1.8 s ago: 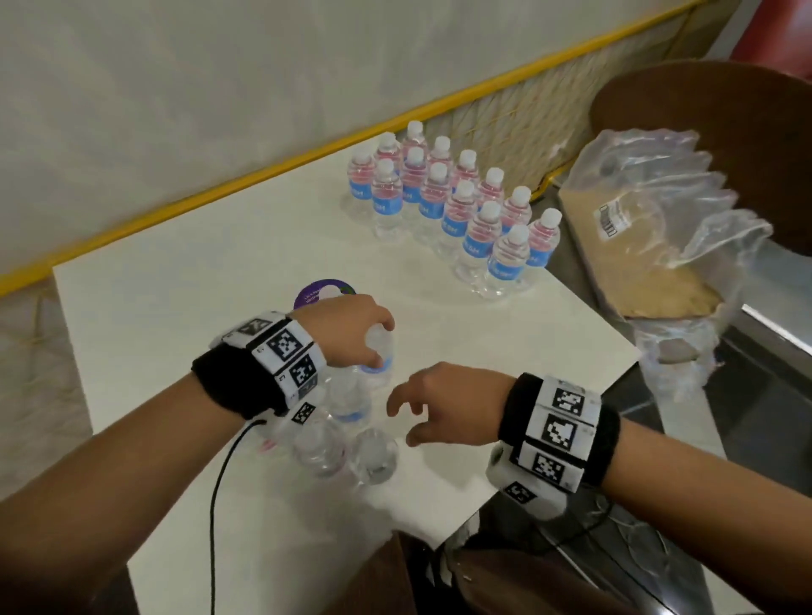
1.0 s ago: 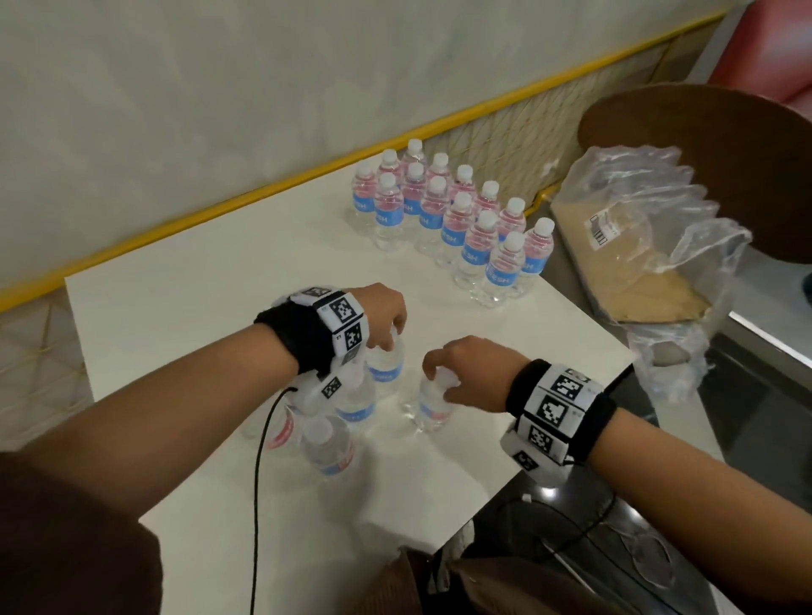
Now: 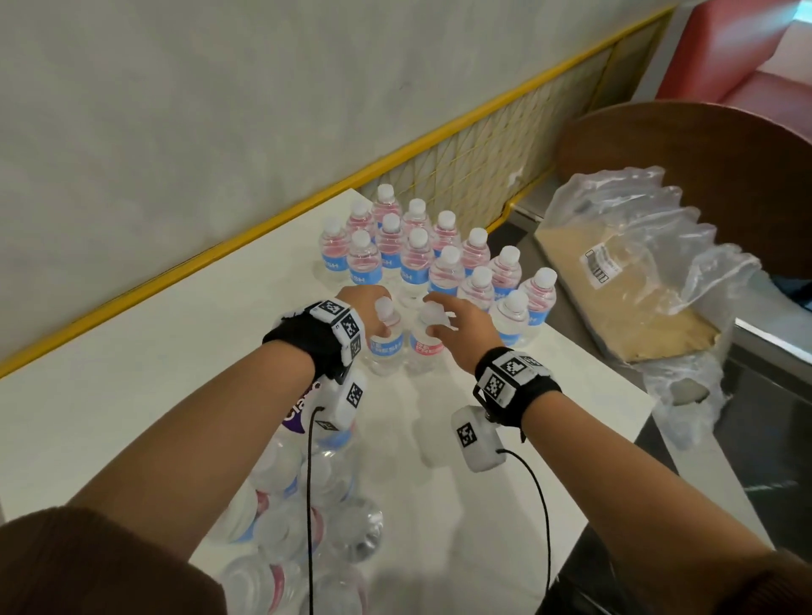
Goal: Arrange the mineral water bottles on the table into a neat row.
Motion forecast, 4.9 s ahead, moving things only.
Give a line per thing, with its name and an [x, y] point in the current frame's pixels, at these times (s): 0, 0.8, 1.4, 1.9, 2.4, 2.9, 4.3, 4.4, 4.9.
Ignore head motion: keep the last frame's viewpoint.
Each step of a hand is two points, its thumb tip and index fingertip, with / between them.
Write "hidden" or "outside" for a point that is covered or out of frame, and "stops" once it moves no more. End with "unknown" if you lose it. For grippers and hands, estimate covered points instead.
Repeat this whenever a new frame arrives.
small water bottle with white cap: [384, 336] [381, 298] [386, 294] [389, 291] [389, 288] stops
small water bottle with white cap: [426, 337] [422, 311] [424, 307] [421, 304] [421, 305] [420, 303] [421, 293] stops
small water bottle with white cap: hidden [332, 423] [332, 423] [332, 423] [332, 423] [332, 423] [334, 416] [334, 417] [383, 418]
small water bottle with white cap: hidden hidden hidden hidden hidden hidden [351, 543] [353, 545] [438, 462]
left hand: [387, 331]/[381, 312] [379, 279]/[379, 267] [389, 262]/[380, 257] [392, 261]/[390, 249] [390, 257]/[381, 258] [394, 255]/[384, 253] [328, 427]/[335, 395] [332, 423]/[336, 396] [395, 397]/[389, 384]
right hand: [428, 329]/[423, 299] [432, 293]/[420, 271] [424, 280]/[426, 264] [426, 279]/[422, 268] [427, 284]/[423, 270] [430, 282]/[422, 274] [353, 559]/[321, 534] [343, 581]/[324, 540] [443, 456]/[430, 434]

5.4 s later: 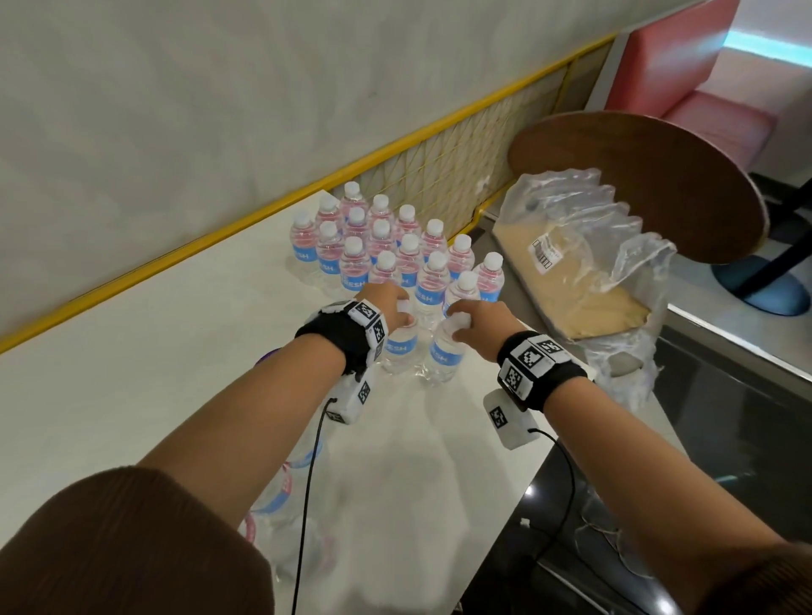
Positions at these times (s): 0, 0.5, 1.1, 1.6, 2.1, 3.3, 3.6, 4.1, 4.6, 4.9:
small water bottle with white cap: [401, 337] [409, 322] [412, 315] [406, 317] stops
small water bottle with white cap: [445, 349] [447, 334] [445, 334] stops
small water bottle with white cap: [295, 439] [295, 439] [295, 439] [295, 439] [295, 439] [295, 439] [295, 439] [295, 439] [317, 358] [302, 357]
small water bottle with white cap: [265, 482] [265, 482] [265, 482] [265, 482] [265, 482] [265, 482] [265, 482] [294, 448] [321, 417] [328, 411]
small water bottle with white cap: [226, 540] [226, 540] [226, 540] [226, 540] hidden [371, 436] [384, 403] [382, 413] stops
small water bottle with white cap: [299, 551] [299, 551] [299, 551] [299, 551] [293, 562] [414, 410] [419, 392] [419, 383] stops
small water bottle with white cap: [208, 487] [208, 487] [208, 487] [208, 487] [208, 486] [213, 468] stops
left hand: [413, 314]/[402, 298] [420, 299]/[413, 280] [417, 309]/[402, 275] [267, 416]/[260, 389] [275, 542]/[194, 463] [397, 455]/[366, 418] [396, 430]/[368, 379] [341, 370]/[325, 343] [311, 345]/[319, 339] [300, 335]/[305, 326]
right hand: [456, 333]/[449, 313] [461, 314]/[445, 303] [459, 325]/[441, 293] [338, 467]/[332, 442] [284, 600]/[274, 528] [409, 422]/[416, 375] [414, 405]/[424, 360] [382, 412]/[386, 343] [325, 411]/[304, 390] [328, 397]/[311, 382]

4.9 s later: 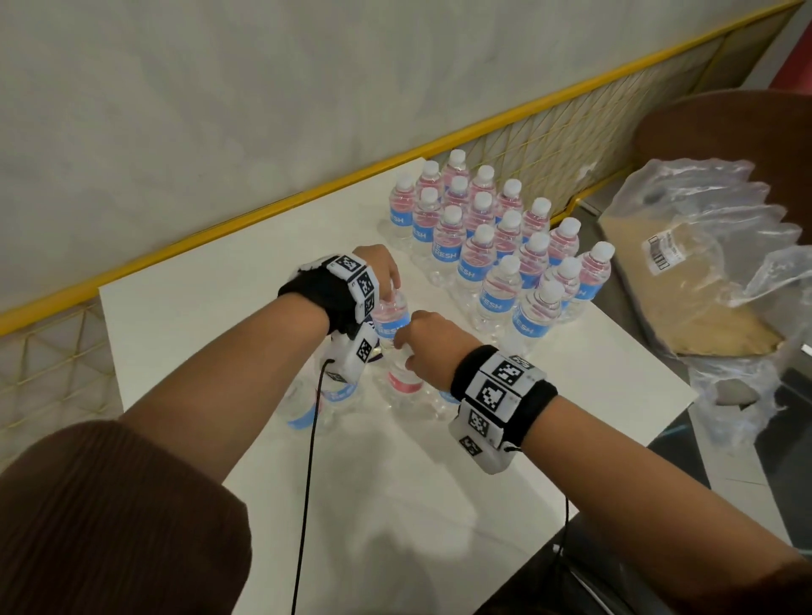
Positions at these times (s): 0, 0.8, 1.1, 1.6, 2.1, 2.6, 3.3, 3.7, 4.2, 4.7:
small water bottle with white cap: [391, 316] [370, 266] [377, 242] [376, 237] [377, 229] [378, 230] [379, 224] stops
small water bottle with white cap: [405, 373] [434, 283] [425, 264] [415, 249] [414, 248] [413, 248] [413, 244] [407, 239] [403, 240] [402, 228]
left hand: [392, 295]/[397, 287] [372, 239]/[375, 241] [379, 215]/[379, 213] [385, 205]/[368, 204] [367, 205]/[368, 182] [365, 215]/[380, 187] [372, 223]/[368, 181] [375, 223]/[370, 181] [374, 224]/[378, 184] [380, 228]/[379, 200]
right hand: [412, 358]/[396, 341] [436, 266]/[425, 251] [429, 245]/[416, 234] [413, 224]/[408, 209] [416, 219]/[409, 207] [402, 226]/[411, 212] [416, 221]/[409, 215] [410, 217]/[413, 219] [403, 215]/[400, 211] [436, 236]/[434, 221]

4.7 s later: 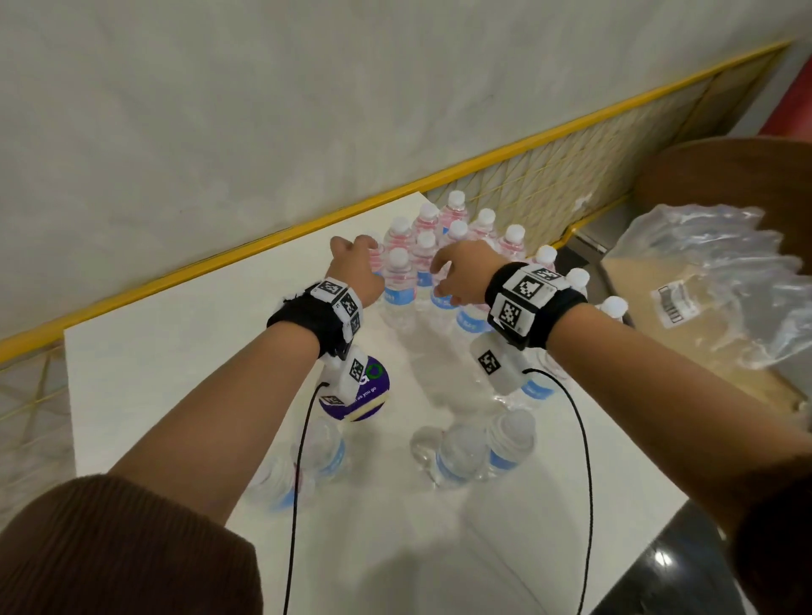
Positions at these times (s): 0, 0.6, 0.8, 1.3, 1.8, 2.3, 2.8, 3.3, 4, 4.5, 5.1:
small water bottle with white cap: [458, 455] [460, 457] [454, 457] [410, 380] [406, 331] [413, 314] [416, 311] [420, 303] stops
small water bottle with white cap: [509, 440] [506, 446] [504, 446] [474, 414] [449, 360] [441, 331] [442, 338] [444, 338] [449, 335] stops
small water bottle with white cap: [272, 481] [272, 481] [272, 481] [272, 481] [272, 481] [272, 481] [272, 481] [272, 481] [272, 481] [272, 481] [297, 480]
small water bottle with white cap: [320, 448] [320, 448] [320, 448] [320, 448] [320, 448] [320, 448] [320, 448] [320, 448] [320, 448] [320, 448] [345, 469]
left hand: [373, 277]/[374, 247] [496, 459]/[491, 411] [472, 463]/[477, 427] [420, 367]/[415, 354] [411, 311]/[415, 309] [419, 289]/[423, 279] [415, 309]/[418, 279] [423, 316]/[393, 258] [401, 327]/[367, 263] [332, 351]/[317, 320] [293, 513]/[305, 464]
right hand: [435, 291]/[433, 272] [504, 424]/[505, 393] [514, 458]/[522, 418] [486, 410]/[482, 386] [461, 341]/[454, 321] [454, 313]/[446, 297] [449, 318]/[443, 307] [445, 323]/[440, 292] [468, 314]/[457, 306] [351, 399]/[345, 372] [337, 494]/[348, 457]

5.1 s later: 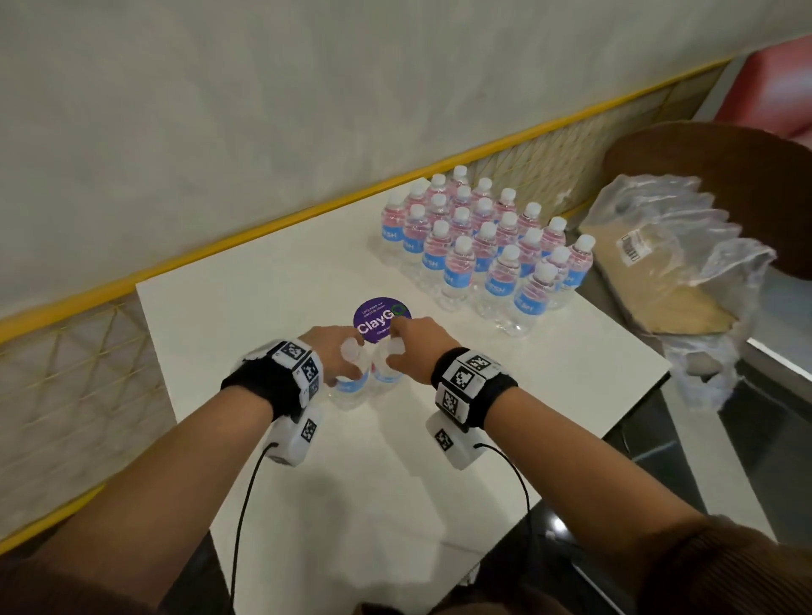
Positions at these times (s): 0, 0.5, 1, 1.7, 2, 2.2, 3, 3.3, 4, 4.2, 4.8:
small water bottle with white cap: [350, 372] [447, 348] [484, 297] [479, 295] [478, 294] stops
small water bottle with white cap: [387, 363] [496, 356] [508, 328] [505, 318] [503, 319] [503, 318] [513, 315] [510, 305] stops
left hand: [357, 377]/[360, 350] [460, 350]/[459, 324] [490, 314]/[475, 276] [483, 330]/[460, 302] [482, 326]/[457, 299] [481, 321]/[467, 295] [485, 325]/[462, 306] [489, 344]/[455, 305] [493, 335]/[460, 304] [498, 340]/[479, 327] [502, 342]/[457, 314]
right hand: [390, 357]/[395, 337] [509, 337]/[508, 322] [510, 328]/[519, 305] [494, 334]/[513, 312] [499, 342]/[514, 320] [495, 343]/[512, 322] [500, 345]/[514, 339] [502, 345]/[542, 324] [499, 339]/[533, 316] [498, 347]/[514, 332] [510, 348]/[540, 327]

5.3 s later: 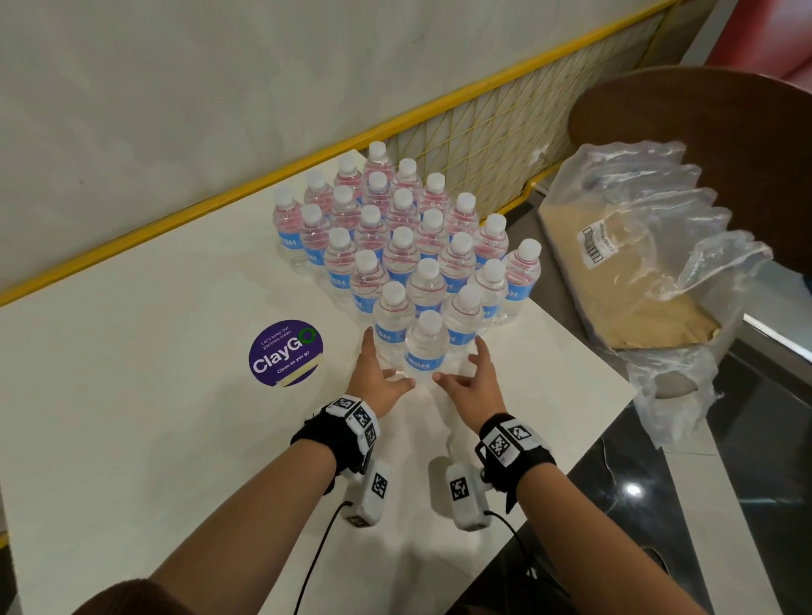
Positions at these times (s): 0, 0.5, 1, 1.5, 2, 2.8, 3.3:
left hand: [415, 380]/[376, 327] [328, 316]/[298, 271] [303, 274]/[277, 227] [382, 354]/[339, 295] [406, 352]/[364, 297] [424, 386]/[363, 317] [425, 378]/[367, 315]
right hand: [437, 371]/[476, 332] [499, 317]/[530, 276] [491, 321]/[520, 274] [441, 385]/[482, 343] [420, 376]/[462, 345] [462, 358]/[505, 326] [469, 321]/[513, 290]

